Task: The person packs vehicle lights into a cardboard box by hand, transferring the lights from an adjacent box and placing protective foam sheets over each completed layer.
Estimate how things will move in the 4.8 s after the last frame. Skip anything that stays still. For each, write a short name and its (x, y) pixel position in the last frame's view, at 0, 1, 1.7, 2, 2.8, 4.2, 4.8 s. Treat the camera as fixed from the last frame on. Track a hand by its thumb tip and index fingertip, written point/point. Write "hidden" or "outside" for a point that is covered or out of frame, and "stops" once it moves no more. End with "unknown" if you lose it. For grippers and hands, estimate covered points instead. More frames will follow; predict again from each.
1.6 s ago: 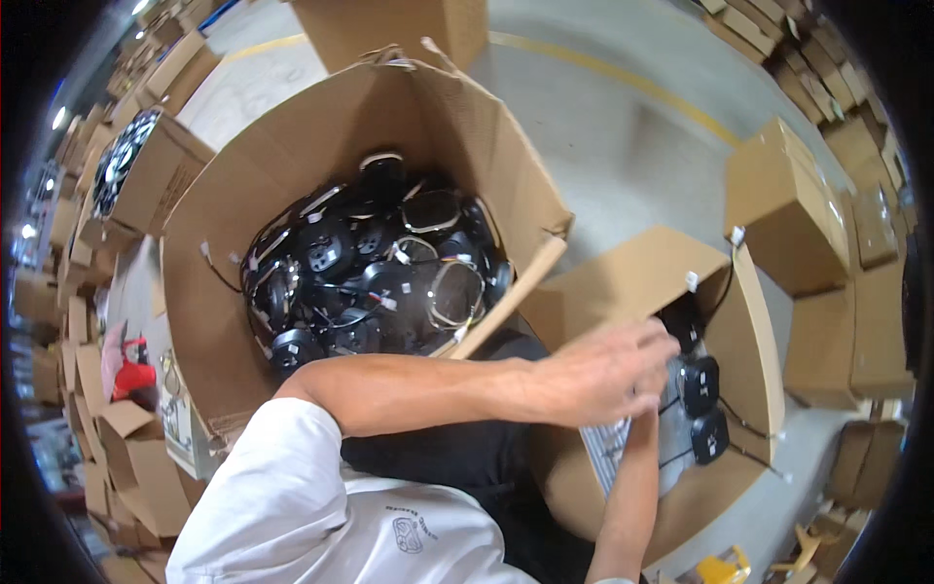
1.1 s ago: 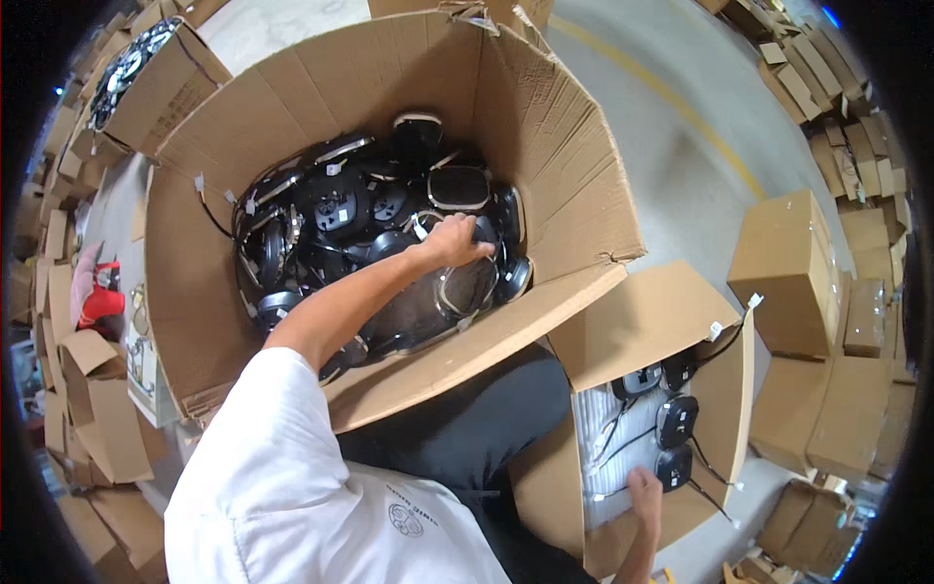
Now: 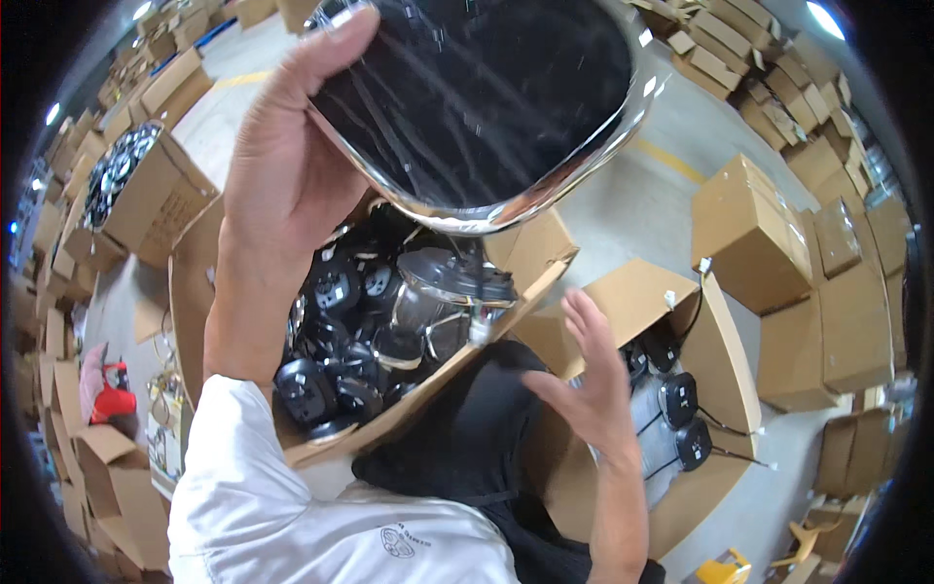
black chrome-rimmed vehicle light: (479, 95) (633, 228) (694, 346) (698, 367) (685, 365) hidden hidden
black chrome-rimmed vehicle light: (457, 276) (650, 333) (633, 310) (631, 353) (625, 343) (640, 409) (640, 409)
black chrome-rimmed vehicle light: hidden hidden hidden hidden hidden (419, 301) (429, 243)
left hand: (319, 43)/(375, 25) (616, 230)/(604, 204) (674, 388)/(672, 304) (696, 437)/(695, 356) (677, 431)/(673, 383) (418, 317)/(398, 312) (403, 259)/(404, 260)
right hand: (534, 370)/(576, 302) (710, 376)/(713, 374) (709, 417)/(735, 402) (723, 418)/(720, 394) (718, 403)/(723, 381) (673, 458)/(673, 465) (586, 358)/(590, 331)

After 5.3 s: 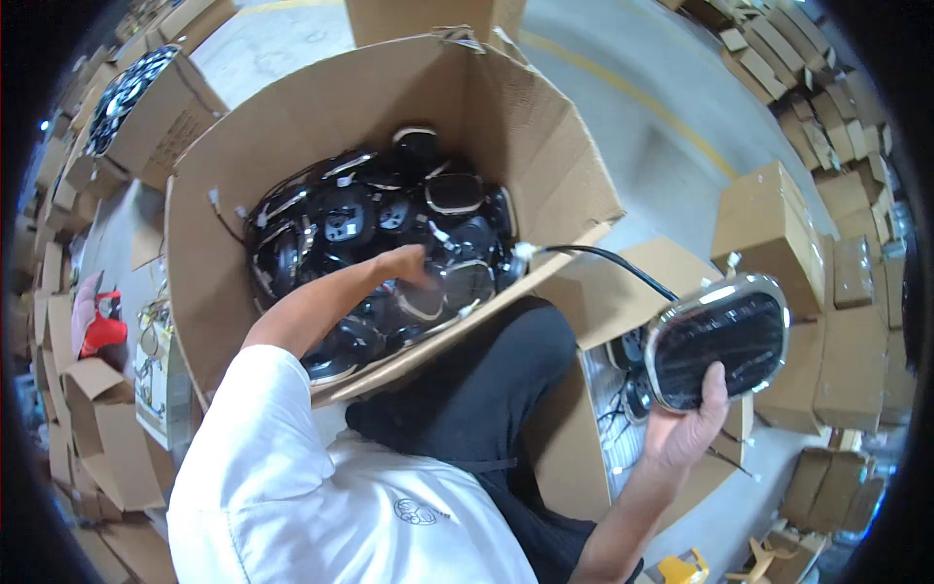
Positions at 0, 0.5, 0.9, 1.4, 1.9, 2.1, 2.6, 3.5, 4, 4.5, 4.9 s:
black chrome-rimmed vehicle light: (717, 343) (717, 362) (629, 295) (749, 273) (671, 453) (650, 451) (651, 452) (658, 459) (656, 448) stops
black chrome-rimmed vehicle light: (420, 292) (502, 204) (815, 345) (705, 464) (678, 484) (656, 475) hidden hidden hidden hidden hidden
black chrome-rimmed vehicle light: hidden hidden hidden hidden hidden hidden (432, 184) (373, 173) (490, 290) (800, 495) (749, 474)
black chrome-rimmed vehicle light: (343, 220) (343, 220) (343, 220) (343, 220) (343, 220) (343, 220) (343, 220) (343, 220) (356, 221) (373, 222) (552, 319)
left hand: (448, 286)/(437, 259) (465, 200)/(473, 173) (694, 315)/(700, 256) (816, 482)/(825, 357) (725, 446)/(719, 402) (721, 430)/(713, 391) (702, 421)/(714, 389) (375, 205)/(373, 193) (404, 224)/(432, 218) (366, 278)/(375, 254) (682, 441)/(704, 373)
right hand: (720, 380)/(727, 340) (720, 394)/(749, 362) (702, 383)/(746, 362) (820, 479)/(839, 415) (710, 468)/(702, 461) (684, 457)/(679, 455) (672, 452)/(670, 456) (665, 454)/(668, 447) (511, 339)/(526, 296) (785, 434)/(791, 387) (716, 415)/(698, 395)

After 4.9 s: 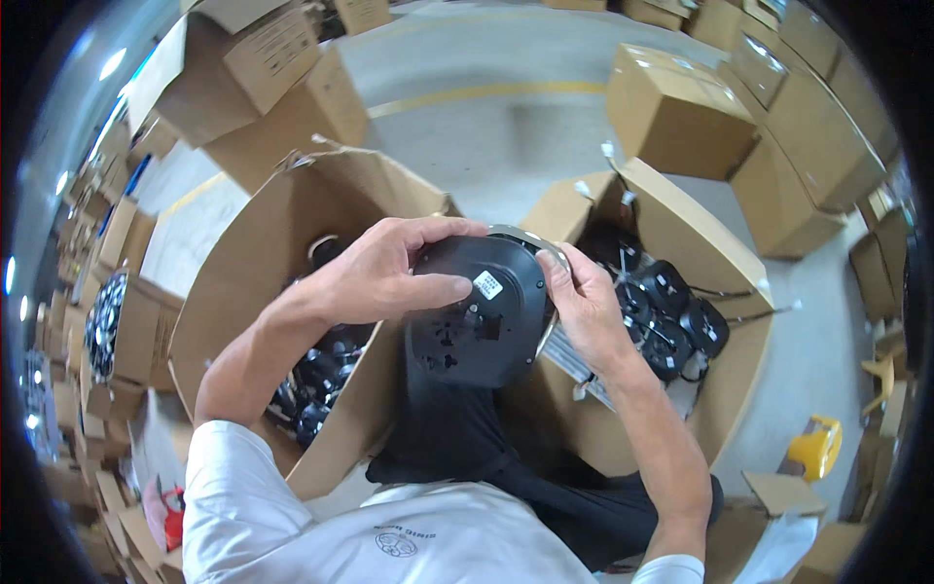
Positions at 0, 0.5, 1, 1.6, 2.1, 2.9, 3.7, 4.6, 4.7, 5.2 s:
black chrome-rimmed vehicle light: (476, 310) (653, 304) (711, 299) (702, 368) (707, 373) (674, 374) hidden hidden hidden (695, 372)
black chrome-rimmed vehicle light: hidden hidden hidden hidden hidden (316, 300) (362, 235) (500, 276) (525, 269) (595, 366)
black chrome-rimmed vehicle light: hidden hidden hidden hidden hidden hidden hidden (394, 289) (478, 305) (546, 360)
left hand: (469, 298)/(484, 242) (576, 282)/(564, 258) (704, 299)/(683, 265) (672, 308)/(646, 255) (662, 305)/(644, 250) (349, 309)/(332, 288) (312, 230)/(336, 214) (349, 284)/(383, 238) (457, 298)/(484, 252) (575, 311)/(585, 275)
right hand: (539, 262)/(529, 263) (660, 302)/(660, 265) (718, 314)/(713, 295) (702, 365)/(713, 378) (689, 378)/(719, 369) (687, 379)/(696, 368) (388, 266)/(402, 227) (513, 252)/(527, 215) (514, 241)/(507, 249) (576, 327)/(574, 296)

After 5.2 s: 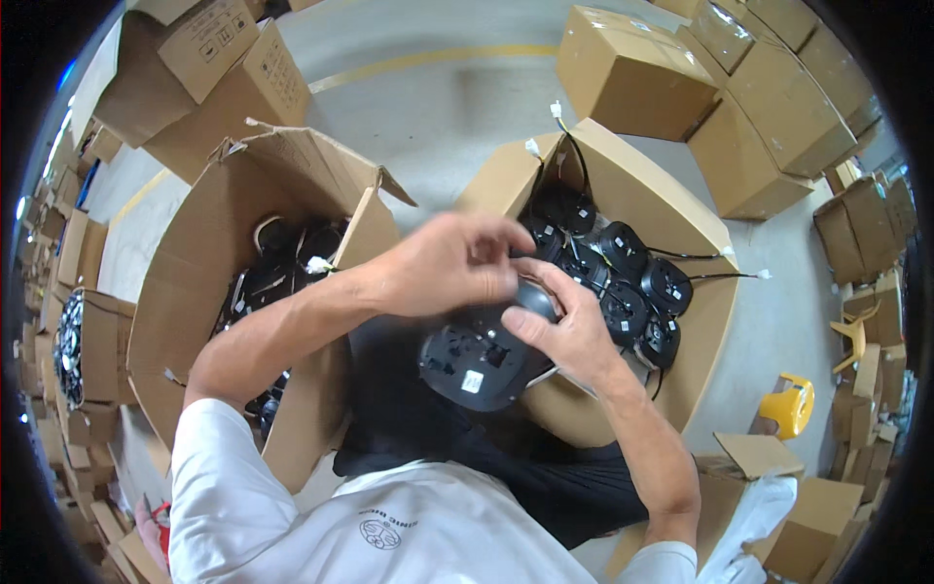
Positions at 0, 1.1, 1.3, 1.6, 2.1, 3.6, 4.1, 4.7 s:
black chrome-rimmed vehicle light: (541, 350) (528, 189) hidden hidden hidden hidden hidden hidden
black chrome-rimmed vehicle light: (485, 347) (504, 262) (530, 244) (535, 287) hidden hidden hidden (480, 291)
black chrome-rimmed vehicle light: hidden hidden hidden hidden hidden (401, 197) (476, 211) hidden
black chrome-rimmed vehicle light: hidden hidden hidden hidden hidden (303, 178) (417, 217) (574, 292)
left hand: (512, 293)/(523, 249) (479, 158)/(511, 197) (518, 173)/(532, 198) (510, 204)/(489, 192) (412, 266)/(409, 230) (273, 210)/(302, 179) (368, 205)/(398, 170) (447, 286)/(456, 218)
right hand: (516, 310)/(515, 272) (535, 258)/(575, 209) (545, 226)/(568, 204) (550, 265)/(551, 266) (524, 299)/(531, 295) (415, 227)/(425, 198) (504, 258)/(523, 195) (579, 292)/(591, 274)

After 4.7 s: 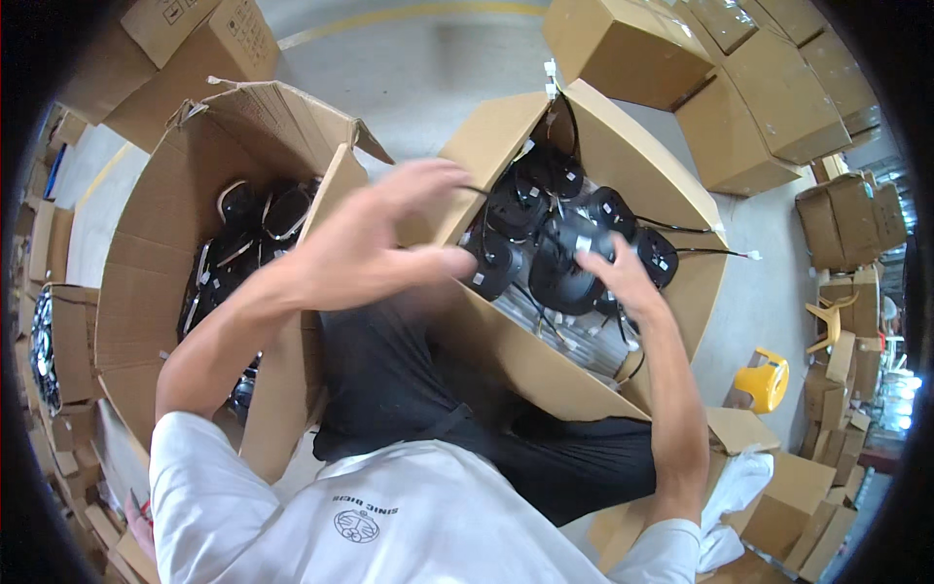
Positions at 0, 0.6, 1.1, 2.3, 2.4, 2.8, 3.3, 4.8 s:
black chrome-rimmed vehicle light: (572, 260) hidden hidden hidden hidden hidden (538, 299) (538, 299)
black chrome-rimmed vehicle light: hidden (257, 407) (235, 271) (553, 139) (451, 215) (518, 219) (543, 217) (619, 328)
black chrome-rimmed vehicle light: hidden hidden hidden (238, 302) (291, 317) (435, 246) hidden hidden
left hand: (449, 259)/(456, 174) (244, 389)/(238, 375) (192, 303)/(201, 277) (194, 331)/(215, 257) (215, 297)/(273, 199) (417, 217)/(455, 188) (585, 288)/(572, 182) (267, 296)/(255, 288)
right hand: (581, 261)/(590, 241) (549, 296)/(569, 303) (416, 241)/(424, 209) (599, 173)/(506, 136) (517, 208)/(426, 191) (577, 263)/(558, 204) (692, 279)/(675, 183) (624, 359)/(627, 352)

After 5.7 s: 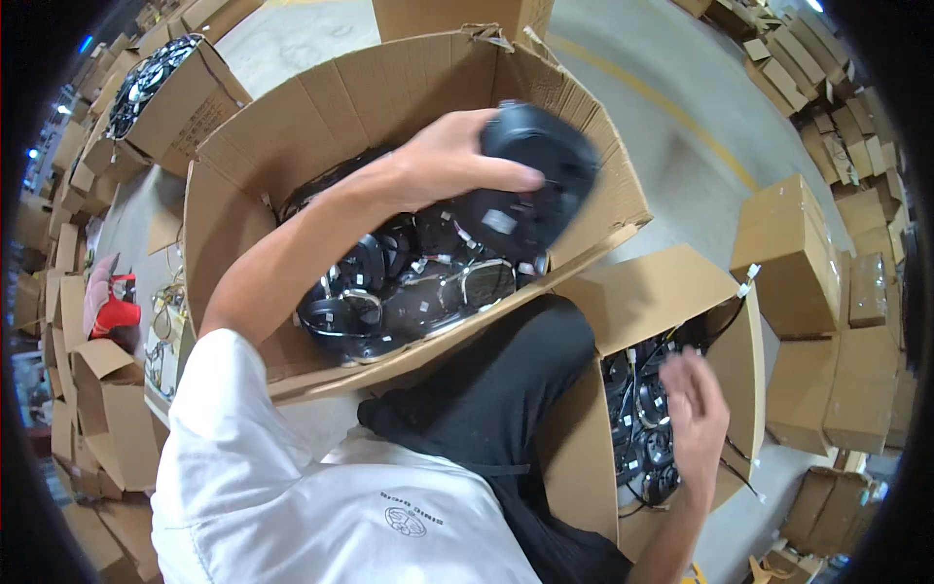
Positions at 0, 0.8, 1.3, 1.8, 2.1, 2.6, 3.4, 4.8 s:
black chrome-rimmed vehicle light: (522, 180) (735, 469) (790, 392) (823, 398) (815, 435) (774, 514) (671, 526) (659, 524)
black chrome-rimmed vehicle light: hidden (474, 202) (548, 56) (838, 361) (842, 416) (744, 513) (663, 560) hidden
left hand: (538, 196)/(541, 158) (479, 215)/(475, 181) (530, 48)/(540, 46) (857, 334)/(831, 327) (849, 444)/(831, 401) (787, 528)/(792, 499) (683, 540)/(680, 522) (722, 484)/(729, 482)
right hand: (670, 401)/(688, 357) (747, 491)/(756, 472) (814, 417)/(817, 385) (856, 431)/(854, 389) (838, 467)/(838, 433) (786, 543)/(801, 503) (739, 542)/(727, 516) (691, 523)/(710, 529)

